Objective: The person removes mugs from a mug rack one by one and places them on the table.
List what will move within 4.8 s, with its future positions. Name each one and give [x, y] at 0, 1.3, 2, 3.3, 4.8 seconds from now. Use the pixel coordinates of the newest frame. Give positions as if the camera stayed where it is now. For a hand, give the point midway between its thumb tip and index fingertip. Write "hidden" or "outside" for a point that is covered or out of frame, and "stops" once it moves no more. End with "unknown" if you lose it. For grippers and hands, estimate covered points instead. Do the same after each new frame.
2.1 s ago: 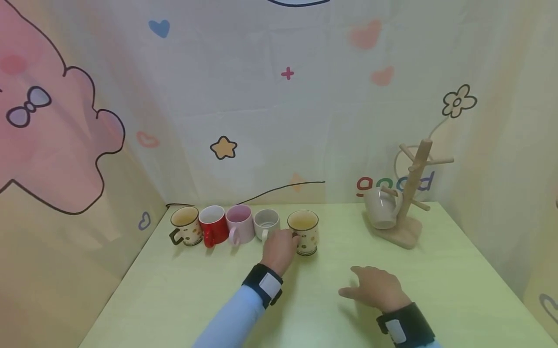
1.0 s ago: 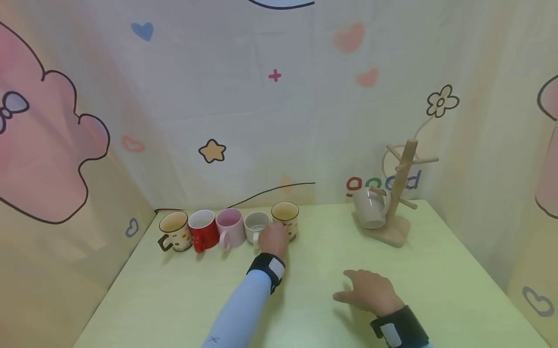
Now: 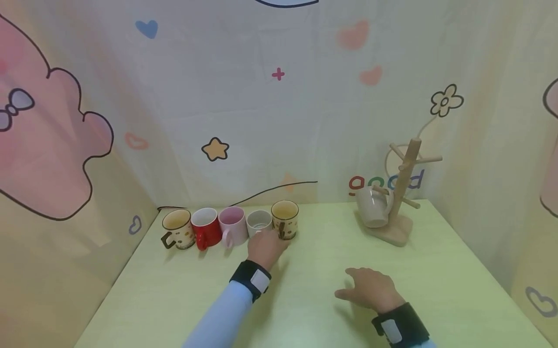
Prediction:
left hand: [287, 240] [272, 270] [264, 271] [265, 274] [271, 274]
right hand: [341, 277] [368, 249] [404, 207] [407, 198] [373, 200]

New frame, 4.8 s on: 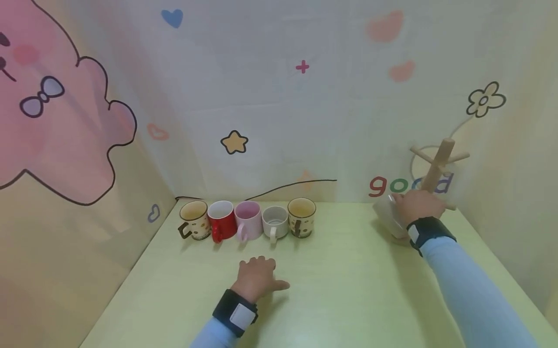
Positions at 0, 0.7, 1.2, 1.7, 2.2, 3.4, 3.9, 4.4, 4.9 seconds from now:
large gray-beige mug: [391, 216] [391, 217] [393, 220] [400, 222] [402, 222] [407, 222] stops
wooden mug rack: [428, 189] [428, 189] [426, 189] [418, 189] stops
right hand: [396, 203] [398, 208] [402, 206] [407, 207] [412, 208] [418, 201] [418, 201] [421, 215] [414, 229]

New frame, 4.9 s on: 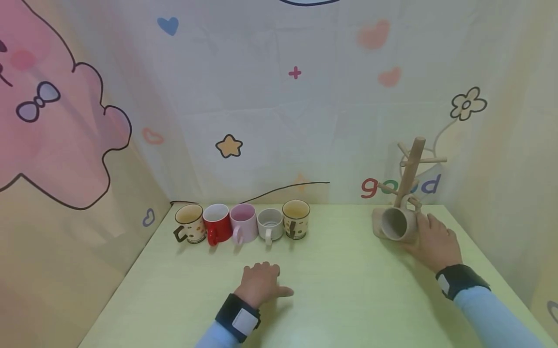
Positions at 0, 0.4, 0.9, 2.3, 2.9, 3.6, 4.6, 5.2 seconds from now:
large gray-beige mug: [400, 224] [397, 223] [397, 223] [398, 221] [400, 222] [403, 224] [347, 256] [322, 291]
left hand: [289, 278] [287, 278] [286, 278] [287, 278] [289, 279] [290, 279] [294, 274] [302, 265]
right hand: [404, 227] [403, 226] [400, 225] [399, 224] [399, 225] [400, 223] [351, 244] [326, 272]

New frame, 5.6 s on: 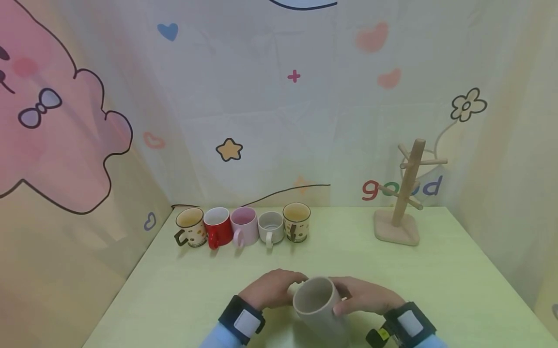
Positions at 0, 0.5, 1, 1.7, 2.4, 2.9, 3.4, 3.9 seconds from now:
large gray-beige mug: [320, 307] [320, 310] [324, 305] [324, 283] [325, 251] [332, 233] [330, 227] hidden
left hand: [309, 285] [311, 291] [310, 292] [307, 279] [312, 257] [320, 240] [325, 231] unknown
right hand: [323, 287] [323, 287] [327, 281] [340, 258] [348, 281] [344, 285] [345, 287] unknown

